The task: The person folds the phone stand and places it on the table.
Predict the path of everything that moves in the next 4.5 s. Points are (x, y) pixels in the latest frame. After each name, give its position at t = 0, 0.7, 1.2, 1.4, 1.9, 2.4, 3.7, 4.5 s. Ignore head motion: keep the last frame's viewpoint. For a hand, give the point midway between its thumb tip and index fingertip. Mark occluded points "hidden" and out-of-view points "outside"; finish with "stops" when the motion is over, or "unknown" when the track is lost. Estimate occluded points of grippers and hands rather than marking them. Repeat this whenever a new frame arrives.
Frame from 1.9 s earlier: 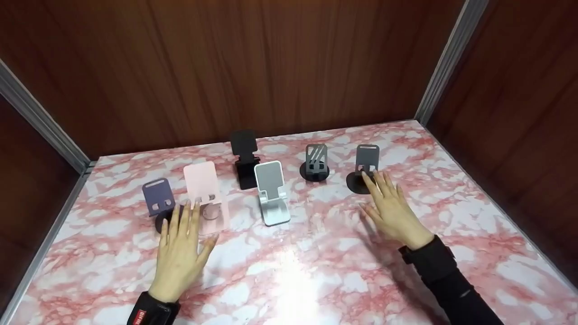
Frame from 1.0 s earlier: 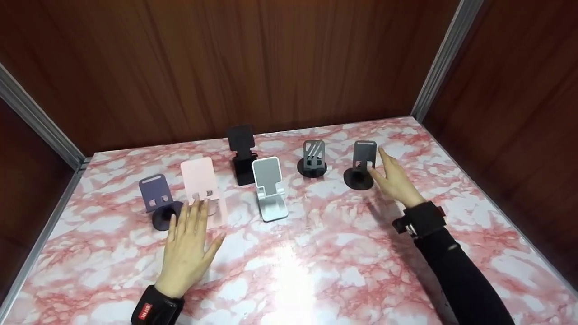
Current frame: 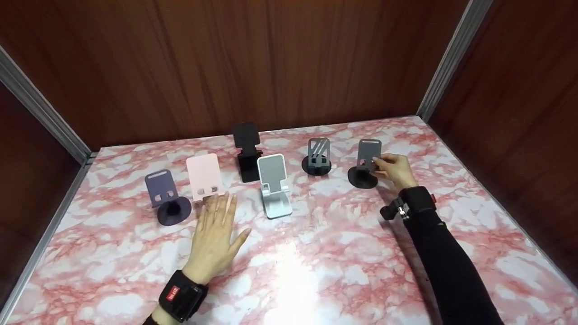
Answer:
dark gray phone stand with round base: (367, 162) (365, 162) (361, 163) (357, 164) (345, 166) (334, 169) (322, 177) (320, 179)
left hand: (246, 210) (251, 209) (260, 204) (265, 200) (290, 195) (305, 182) (313, 184) (310, 183)
right hand: (376, 156) (373, 154) (371, 155) (367, 156) (356, 159) (347, 162) (336, 169) (336, 173)

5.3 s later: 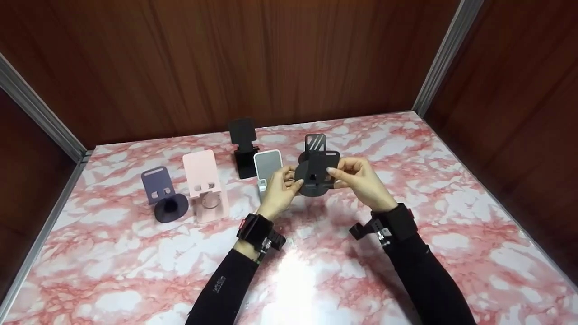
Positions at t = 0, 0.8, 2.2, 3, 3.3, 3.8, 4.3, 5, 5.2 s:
right hand: (338, 171) (338, 175) (331, 185) (332, 181) (331, 167) (328, 168) (327, 171) stops

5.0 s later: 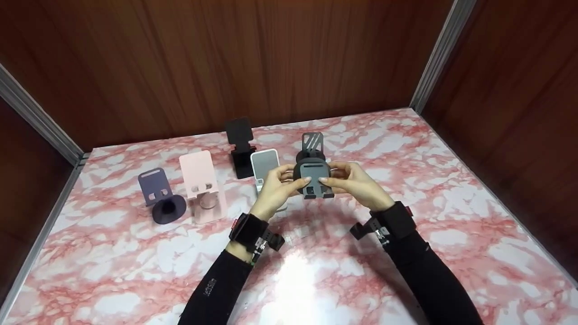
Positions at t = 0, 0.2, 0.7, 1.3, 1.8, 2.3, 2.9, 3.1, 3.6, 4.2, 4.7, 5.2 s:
dark gray phone stand with round base: (313, 177) (314, 178) (313, 182) (312, 185) (312, 184) (316, 179) (336, 173) (344, 172) (356, 172) (365, 176) (372, 175) (372, 177)
left hand: (312, 172) (312, 173) (311, 176) (310, 181) (310, 179) (305, 166) (274, 177) (264, 181) (249, 189) (243, 195) stops
right hand: (325, 172) (324, 173) (325, 176) (323, 179) (322, 176) (326, 171) (346, 165) (356, 161) (365, 163) (375, 163) (385, 164) (382, 166)

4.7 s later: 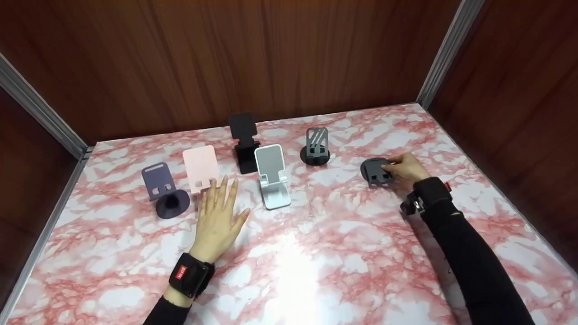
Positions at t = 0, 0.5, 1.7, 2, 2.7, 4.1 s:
left hand: (246, 192) (246, 192) (268, 187) (276, 189) (284, 194) (290, 197)
right hand: (390, 160) (388, 162) (368, 149) (354, 148) (332, 142) (330, 145)

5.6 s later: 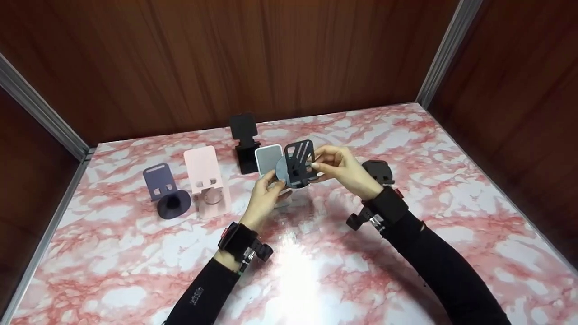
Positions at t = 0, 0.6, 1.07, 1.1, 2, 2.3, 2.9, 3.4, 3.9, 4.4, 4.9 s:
gray phone stand with diagonal slots: (296, 165) (295, 168) (295, 169) (295, 169) (297, 172) (296, 173) stops
right hand: (314, 161) (313, 167) (315, 170) (315, 170) (315, 178) (316, 180) (317, 182) (318, 177) (314, 170) stops

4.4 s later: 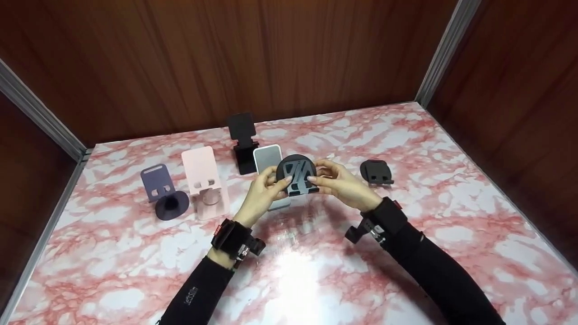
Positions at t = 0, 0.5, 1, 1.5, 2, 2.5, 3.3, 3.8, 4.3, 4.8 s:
gray phone stand with diagonal slots: (297, 174) (297, 177) (297, 181) (298, 182) (298, 184) (298, 185) (301, 184) (304, 183) (311, 177) (325, 168)
left hand: (294, 173) (294, 175) (294, 178) (294, 179) (294, 181) (295, 183) (297, 180) (290, 171) (286, 168) (269, 176)
right hand: (313, 172) (312, 174) (311, 177) (310, 179) (309, 179) (310, 181) (314, 177) (318, 177) (326, 171) (340, 158)

